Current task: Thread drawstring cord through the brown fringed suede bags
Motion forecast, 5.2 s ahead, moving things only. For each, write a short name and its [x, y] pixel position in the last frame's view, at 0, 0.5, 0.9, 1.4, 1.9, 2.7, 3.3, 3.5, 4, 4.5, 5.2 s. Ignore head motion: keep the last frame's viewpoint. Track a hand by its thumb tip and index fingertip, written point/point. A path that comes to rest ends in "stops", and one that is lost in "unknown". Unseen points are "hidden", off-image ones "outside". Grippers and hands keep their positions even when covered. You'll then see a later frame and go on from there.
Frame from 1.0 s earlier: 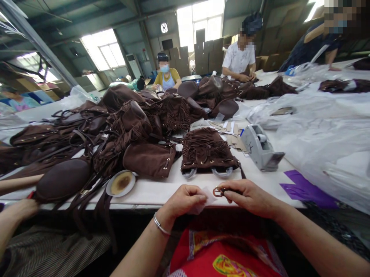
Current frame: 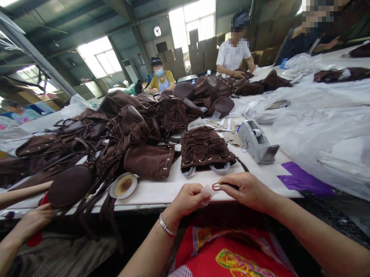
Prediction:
small translucent protective sleeve: [206, 193] [208, 193] [213, 195] [217, 194] [216, 191] [214, 195] [211, 196] [212, 197] [214, 200] [217, 203] [226, 190]
left hand: [211, 195]/[205, 203] [213, 196]/[209, 204] [218, 199]/[215, 207] [217, 202]/[213, 210] [216, 197]/[217, 204] [216, 200]/[213, 206] [213, 197]/[213, 204] [218, 191]/[216, 201] [221, 185]/[220, 193] [222, 181]/[221, 184] [229, 204]/[223, 185]
right hand: [220, 186]/[219, 190] [220, 188]/[226, 192] [223, 199]/[224, 198] [228, 192]/[228, 196] [230, 189]/[226, 189] [219, 196]/[221, 201] [225, 187]/[228, 193] [222, 189]/[225, 195] [231, 185]/[226, 182] [229, 185]/[225, 184] [231, 174]/[233, 180]

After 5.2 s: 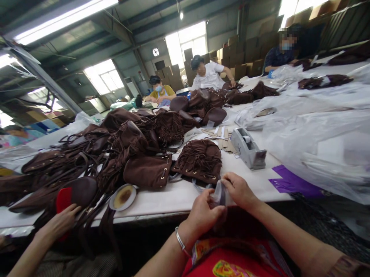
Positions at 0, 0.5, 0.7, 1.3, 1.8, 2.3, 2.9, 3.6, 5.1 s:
small translucent protective sleeve: [219, 196] [223, 201] [220, 196] [216, 196] [212, 197] [210, 199] [219, 200] [209, 194] [213, 198]
left hand: [222, 210]/[216, 192] [226, 220]/[223, 223] [218, 211]/[218, 213] [208, 201]/[208, 199] [207, 193]/[195, 199] [196, 197]/[197, 195] [211, 200]/[212, 201] [203, 198]/[205, 198] [210, 198]/[209, 199]
right hand: [223, 180]/[224, 186] [223, 177]/[224, 183] [226, 176]/[227, 180] [226, 199]/[226, 205] [221, 207]/[222, 210] [222, 207]/[224, 211] [225, 203]/[221, 204] [213, 196]/[215, 195] [219, 195]/[216, 196]

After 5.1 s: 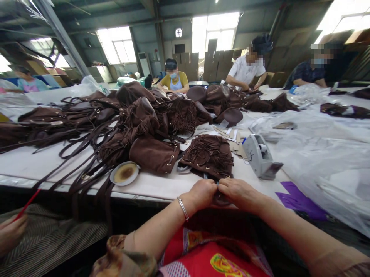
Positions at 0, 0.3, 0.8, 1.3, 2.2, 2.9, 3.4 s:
small translucent protective sleeve: [219, 196] [217, 195] [216, 189] [221, 193] [221, 190] [219, 193] [219, 194]
left hand: [216, 195]/[214, 196] [212, 193]/[213, 193] [217, 202]/[216, 198] [216, 201]/[219, 203] [224, 204]/[221, 200] [220, 208]/[220, 194] [222, 210]/[217, 198]
right hand: [225, 195]/[222, 195] [223, 199]/[221, 198] [218, 197]/[221, 199] [227, 203]/[221, 199] [221, 205]/[224, 202] stops

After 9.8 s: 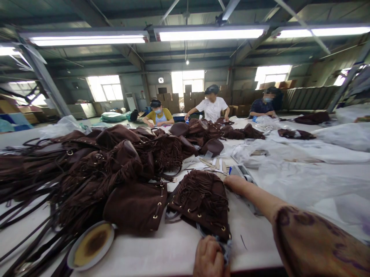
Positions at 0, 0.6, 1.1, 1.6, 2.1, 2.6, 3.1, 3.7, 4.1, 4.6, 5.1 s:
brown fringed suede bag with clasp strap: [201, 203] [201, 202] [201, 202] [200, 201] [201, 200] [201, 200] [205, 199] [214, 197] [218, 198] stops
small translucent protective sleeve: [226, 250] [226, 249] [227, 250] [226, 249] [226, 249] [227, 247] [229, 250] [232, 231] [233, 232] stops
tan cardboard strip: hidden hidden hidden [231, 196] [232, 197] [240, 199] [241, 218] [254, 270] [246, 271] outside outside
left hand: [224, 258]/[224, 261] [222, 257]/[223, 261] [224, 263]/[227, 262] [224, 263]/[228, 262] [224, 261]/[229, 263] [224, 261]/[229, 263] [225, 261]/[231, 261] [234, 237]/[229, 244] stops
right hand: [229, 187]/[226, 187] [227, 185]/[225, 186] [234, 193]/[226, 191] [244, 212]/[239, 212] [244, 212]/[241, 215] [253, 212]/[247, 211] [253, 227]/[256, 230] outside [249, 275]/outside outside outside

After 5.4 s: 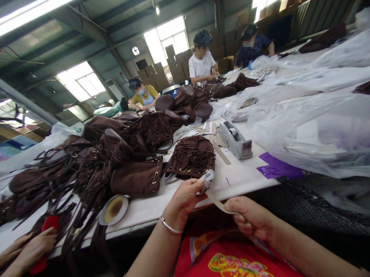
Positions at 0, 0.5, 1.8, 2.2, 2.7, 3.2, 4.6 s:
brown fringed suede bag with clasp strap: [192, 158] [191, 158] [187, 162] stops
small translucent protective sleeve: [207, 179] [206, 180] [209, 186] [206, 187] stops
tan cardboard strip: [221, 206] [219, 205] [220, 214] [219, 212] [217, 212] [219, 215] [223, 207]
left hand: [207, 181]/[205, 186] [205, 182]/[202, 186] [208, 191]/[203, 189] [207, 194]/[201, 191] [208, 194]/[200, 191] [209, 195]/[200, 192] [210, 200]/[208, 194]
right hand: [224, 208]/[231, 213] [219, 203]/[225, 208] [210, 199]/[213, 205] [209, 199]/[212, 200] [207, 195]/[215, 202] [209, 199]/[210, 201] [209, 188]/[213, 200]

